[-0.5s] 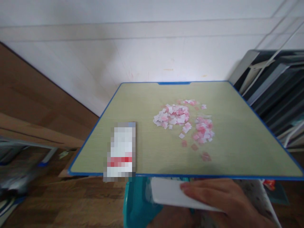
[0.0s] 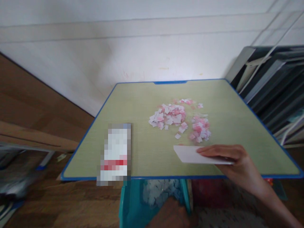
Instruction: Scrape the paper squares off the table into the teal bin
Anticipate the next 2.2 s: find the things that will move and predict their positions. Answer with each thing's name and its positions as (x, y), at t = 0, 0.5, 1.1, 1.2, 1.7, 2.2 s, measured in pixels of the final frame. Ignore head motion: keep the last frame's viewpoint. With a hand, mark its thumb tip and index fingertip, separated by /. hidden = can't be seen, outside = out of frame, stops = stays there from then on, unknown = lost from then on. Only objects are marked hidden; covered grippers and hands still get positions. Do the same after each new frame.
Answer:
white scraper card: (199, 156) (236, 162) (230, 163) (237, 159) (228, 147) (222, 149)
right hand: (209, 157)/(201, 158) (247, 167)/(239, 165) (244, 164)/(234, 165) (246, 162)/(237, 162) (236, 149)/(226, 149) (232, 152)/(224, 153)

